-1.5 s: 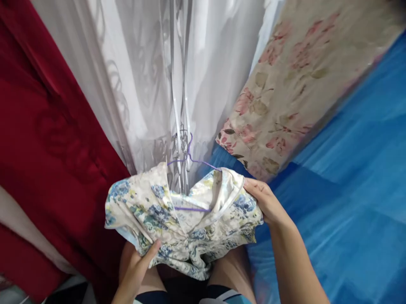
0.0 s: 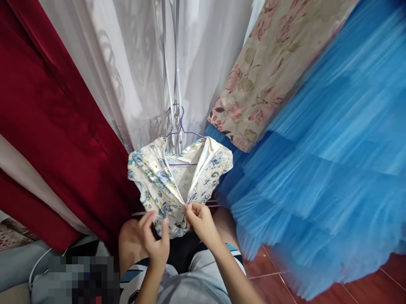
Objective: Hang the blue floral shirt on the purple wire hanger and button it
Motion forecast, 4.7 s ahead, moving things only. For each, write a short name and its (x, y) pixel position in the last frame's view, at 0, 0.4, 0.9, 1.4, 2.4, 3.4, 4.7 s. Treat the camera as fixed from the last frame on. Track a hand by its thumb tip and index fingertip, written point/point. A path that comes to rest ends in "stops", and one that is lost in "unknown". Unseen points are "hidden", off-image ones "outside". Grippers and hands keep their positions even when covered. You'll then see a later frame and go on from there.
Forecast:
blue floral shirt: (178, 190) (185, 184) (187, 185) (190, 174) (203, 208) (168, 184) (187, 182)
purple wire hanger: (181, 142) (181, 142) (181, 142) (181, 142) (181, 142) (181, 142) (186, 133)
left hand: (167, 220)/(157, 211) (185, 210)/(186, 214) (179, 187)/(180, 181) (152, 133)/(155, 136) (201, 179)/(203, 179) (147, 152)/(145, 155) (161, 155)/(150, 160)
right hand: (185, 206)/(189, 220) (185, 181)/(185, 192) (185, 150)/(184, 158) (186, 162)/(189, 167) (194, 192)/(198, 197) (194, 161)/(191, 158) (212, 149)/(218, 133)

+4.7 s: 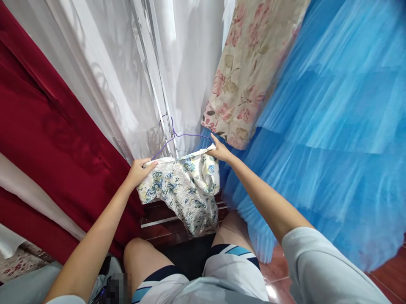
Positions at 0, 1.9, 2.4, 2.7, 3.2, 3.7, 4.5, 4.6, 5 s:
blue floral shirt: (185, 187) hidden hidden hidden (169, 197) (174, 190) (172, 196) (169, 195) (171, 186)
purple wire hanger: (176, 142) hidden hidden hidden (158, 151) stops
right hand: (206, 153)/(210, 136) outside/(184, 248) (211, 265)/(196, 240) (198, 230)/(191, 226) (184, 199)/(188, 207) (179, 200)/(181, 206) (171, 158)/(172, 162) (171, 162)/(173, 167) (174, 189)/(176, 193)

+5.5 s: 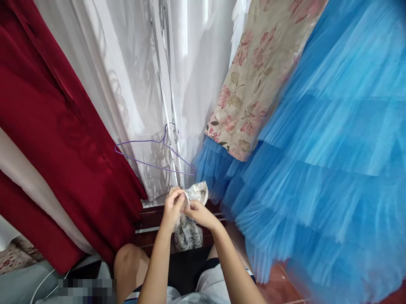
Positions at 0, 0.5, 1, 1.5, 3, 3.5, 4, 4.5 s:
blue floral shirt: (188, 221) (209, 201) (175, 201) (173, 193) (179, 194) (185, 201) (176, 199) (188, 190)
purple wire hanger: (159, 152) (159, 152) (160, 155) (168, 152) (186, 147) (175, 156) (178, 152) (178, 152)
left hand: (183, 195)/(185, 195) (186, 207)/(185, 211) (144, 196)/(143, 195) (140, 157)/(140, 152) (139, 177)/(161, 172) (168, 225)/(167, 218) (165, 231)/(162, 224) (187, 216)/(187, 217)
right hand: (183, 213)/(185, 213) (227, 165)/(231, 168) (187, 160)/(189, 160) (192, 157)/(191, 158) (220, 162)/(218, 171) (236, 172)/(233, 171) (185, 204)/(187, 212) (185, 202)/(188, 211)

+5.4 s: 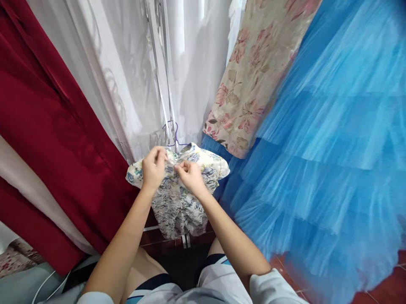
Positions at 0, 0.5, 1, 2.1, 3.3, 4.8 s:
blue floral shirt: (178, 190) (186, 191) (187, 181) (205, 213) (166, 204) (175, 197)
purple wire hanger: (176, 145) (176, 145) (176, 145) (176, 145) (181, 154) (175, 151)
left hand: (162, 150)/(165, 154) (136, 172)/(139, 172) (150, 177)/(151, 176) (182, 207)/(178, 208) (153, 161)/(155, 155) (130, 174)/(132, 172)
right hand: (176, 167)/(180, 173) (183, 183)/(189, 190) (177, 189)/(181, 196) (213, 195)/(213, 197) (194, 178)/(190, 163) (215, 158)/(205, 163)

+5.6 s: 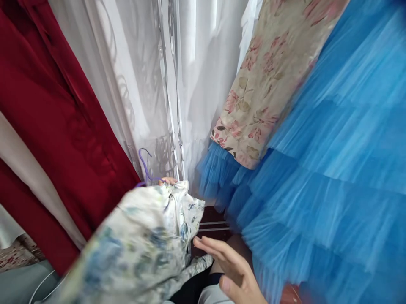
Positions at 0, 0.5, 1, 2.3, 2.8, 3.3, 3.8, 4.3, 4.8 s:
blue floral shirt: hidden hidden (174, 208) (183, 202) (177, 194) (195, 218) (204, 242) (197, 204) (181, 202)
right hand: (224, 287)/(206, 244) (215, 259)/(203, 251) (182, 217)/(183, 218) (178, 167)/(181, 172) (178, 183)/(182, 188) (198, 209)/(200, 217) (210, 215)/(204, 221) (206, 158)/(207, 161) (197, 164)/(192, 161)

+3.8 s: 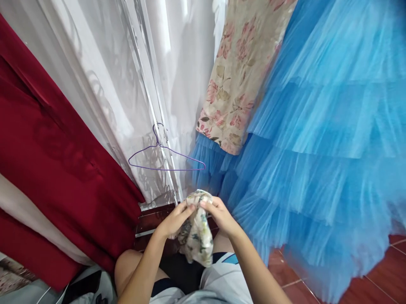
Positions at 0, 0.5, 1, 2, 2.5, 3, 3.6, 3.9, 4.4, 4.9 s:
blue floral shirt: (198, 228) (189, 194) (174, 196) (169, 218) (144, 242) (169, 196) (174, 199) (172, 198) (172, 201) (183, 188)
purple wire hanger: (162, 155) (162, 155) (154, 155) (117, 166) (148, 187) (166, 146) (170, 154) stops
left hand: (196, 208)/(199, 202) (167, 200)/(171, 202) (130, 183)/(133, 181) (126, 169)/(128, 170) (174, 173)/(179, 176) (146, 210)/(149, 203) (179, 237)/(177, 227) (176, 238)/(174, 227) (171, 237)/(167, 227) unknown
right hand: (201, 203)/(197, 209) (192, 150)/(194, 153) (184, 156)/(180, 154) (162, 184)/(150, 186) (197, 184)/(198, 193) (205, 149)/(203, 155) (193, 204)/(193, 210) (178, 204)/(181, 208) (179, 209)/(182, 213) (182, 200)/(185, 210)

